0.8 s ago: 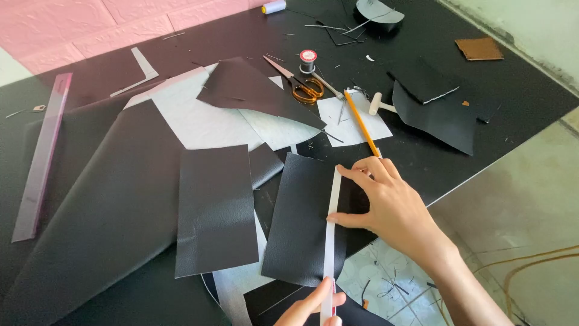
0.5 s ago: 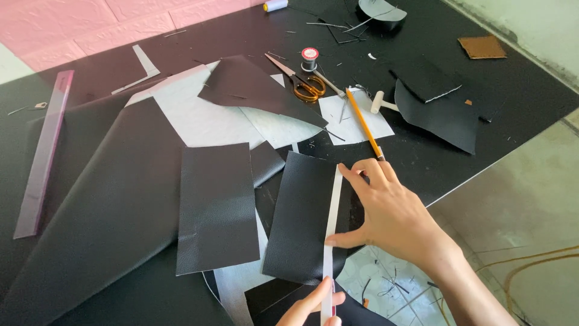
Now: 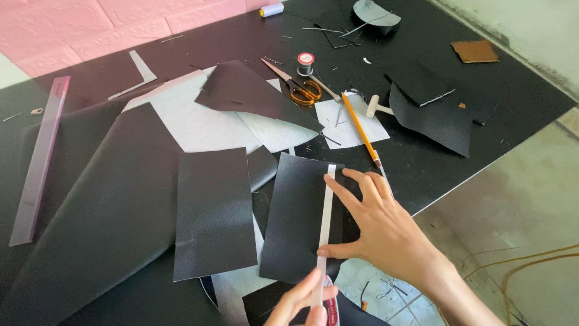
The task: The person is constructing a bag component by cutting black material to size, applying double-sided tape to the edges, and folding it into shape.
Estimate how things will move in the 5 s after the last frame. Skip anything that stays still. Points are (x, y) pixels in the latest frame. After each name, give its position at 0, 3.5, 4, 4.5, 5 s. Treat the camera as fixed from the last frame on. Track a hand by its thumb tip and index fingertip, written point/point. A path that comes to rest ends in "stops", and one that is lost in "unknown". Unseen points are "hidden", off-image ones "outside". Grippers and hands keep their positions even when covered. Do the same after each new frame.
black rectangular leather panel: (301, 219) (310, 206) stops
orange-handled scissors: (295, 84) (295, 84) (289, 82) (318, 68) (417, 244)
left hand: (324, 309)/(319, 269) (332, 323)/(330, 310) (327, 285)/(336, 305) (320, 309)/(324, 291) (316, 313)/(317, 283)
right hand: (318, 251)/(327, 176) (392, 168)/(385, 160) (301, 91)/(314, 86) (337, 87)/(354, 88) (423, 282)/(416, 275)

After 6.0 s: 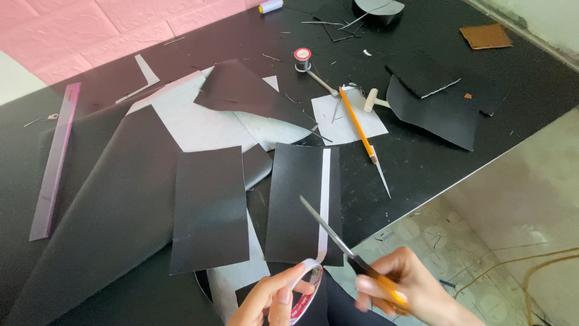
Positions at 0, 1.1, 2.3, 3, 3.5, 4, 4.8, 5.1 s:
roll of double-sided tape: (303, 292) (311, 293) (273, 300) (271, 298) (277, 288) (276, 279) (291, 281) (291, 287)
orange-handled scissors: (356, 259) (372, 274) (318, 213) (367, 138) (377, 144) stops
left hand: (290, 288)/(303, 269) (322, 321)/(322, 273) (268, 322)/(252, 320) outside/(257, 322) (269, 310)/(264, 305) unknown
right hand: (357, 278)/(359, 303) (378, 276)/(414, 314) (326, 239)/(351, 247) (375, 155)/(370, 155) (318, 216)/(331, 152) (301, 252)/(296, 256) (301, 215)/(305, 224) (307, 174)/(310, 176)

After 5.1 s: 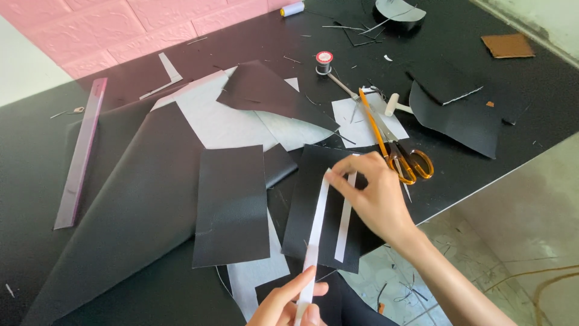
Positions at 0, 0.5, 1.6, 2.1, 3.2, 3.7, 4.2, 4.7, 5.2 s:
black rectangular leather panel: (324, 208) (324, 208) (324, 208) (324, 208) (324, 208) (324, 208) (324, 208) (339, 204) (332, 207)
roll of double-sided tape: (306, 288) (303, 259) (306, 272) (306, 282) (306, 298) (303, 297) (300, 296) (297, 294) (278, 289)
orange-handled scissors: (398, 150) (398, 150) (398, 150) (398, 150) (398, 150) (398, 150) (398, 150) (402, 149) (411, 155)
white tape backing strip: (346, 216) (346, 216) (346, 216) (346, 216) (346, 216) (346, 216) (346, 216) (356, 203) (351, 207)
left hand: (319, 312)/(315, 273) (316, 281)/(295, 238) (315, 288)/(295, 241) (295, 295)/(294, 256) (282, 319)/(281, 280) unknown
right hand: (328, 176)/(330, 178) (314, 149)/(317, 151) (311, 156)/(313, 149) (306, 192)/(312, 147) (297, 245)/(308, 167) (309, 227)/(308, 207) (334, 212)/(337, 190) (406, 164)/(416, 154) (420, 169)/(430, 162)

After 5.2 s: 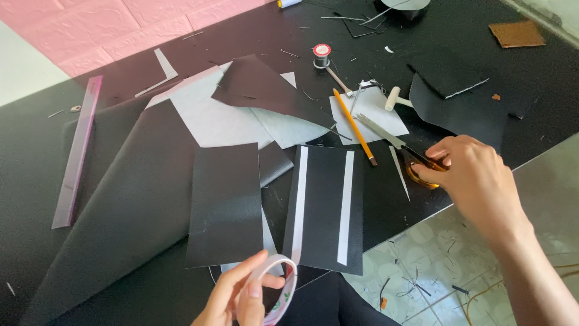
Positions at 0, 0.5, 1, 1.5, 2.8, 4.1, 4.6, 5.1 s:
black rectangular leather panel: (325, 208) (318, 212) (318, 208) (320, 208) (320, 208) (323, 198) (336, 231) (340, 240)
roll of double-sided tape: (271, 290) (255, 289) (257, 281) (260, 281) (51, 290) (54, 284) stops
orange-handled scissors: (409, 152) (431, 157) (393, 259) (347, 269) (430, 197) (434, 141) stops
white tape backing strip: hidden hidden hidden hidden (299, 198) (300, 189) (309, 232) (318, 249)
white tape backing strip: (346, 207) (339, 213) (339, 209) (341, 207) (341, 207) (349, 178) (359, 221) (365, 229)
left hand: (261, 284)/(263, 258) (255, 277)/(259, 255) (245, 270)/(266, 256) (256, 273)/(270, 259) (73, 293)/(78, 281) (198, 276)/(202, 253) (294, 240)/(285, 212) (305, 219)/(303, 213)
right hand: (418, 167)/(429, 160) (437, 178)/(453, 178) (396, 272)/(387, 285) (344, 267)/(371, 283) (409, 217)/(435, 202) (278, 239)/(278, 183) (302, 303)/(293, 249) (335, 311)/(310, 276)

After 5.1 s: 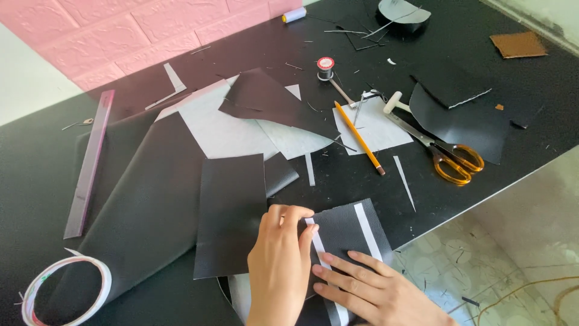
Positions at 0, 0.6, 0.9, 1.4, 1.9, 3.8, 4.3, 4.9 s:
black rectangular leather panel: (346, 249) (349, 203) (322, 214) (301, 216) (285, 219) (288, 231) (298, 229) (317, 227)
white tape backing strip: (323, 258) (351, 235) (343, 231) (325, 228) (308, 224) hidden (485, 117) (485, 117)
white tape backing strip: (370, 237) (352, 177) (307, 198) (283, 201) (261, 205) (279, 207) (292, 216) (296, 215)
left hand: (311, 227)/(308, 221) (304, 253)/(306, 251) (299, 260)/(301, 248) (312, 277)/(318, 275) (319, 278)/(322, 271) (256, 279)/(259, 270) (298, 299)/(297, 287) (294, 269)/(290, 261)
right hand: (341, 321)/(315, 285) (322, 264)/(311, 253) (307, 265)/(300, 253) (316, 275)/(308, 276) (322, 269)/(312, 272) unknown

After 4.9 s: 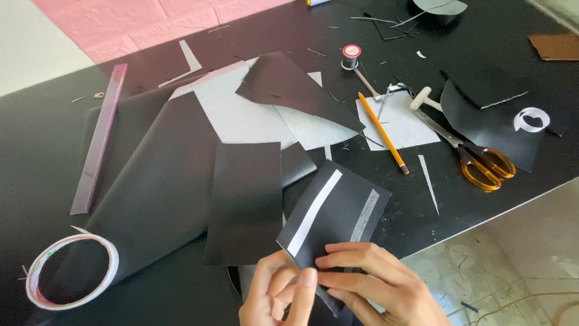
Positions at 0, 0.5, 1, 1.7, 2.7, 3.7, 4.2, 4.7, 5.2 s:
black rectangular leather panel: (335, 226) (348, 226) (356, 219) (360, 227) (365, 198) (332, 219) (310, 226) (337, 221) (336, 225)
white tape backing strip: (313, 212) (326, 219) (336, 214) (338, 221) (351, 170) (360, 181) (430, 141) (437, 91) (430, 101)
left hand: (309, 268)/(305, 259) (325, 273)/(321, 270) (332, 275)/(334, 275) (340, 278)/(334, 273) (340, 173)/(346, 172) (296, 211)/(306, 206) (222, 229)/(226, 232) (269, 241)/(273, 241) (248, 202)/(205, 160)
right hand: (333, 291)/(316, 275) (334, 278)/(325, 261) (339, 274)/(336, 269) (346, 273)/(343, 270) (360, 177)/(359, 169) (398, 168)/(388, 171) (503, 107)/(502, 109) (471, 67)/(481, 63) (362, 218)/(357, 186)

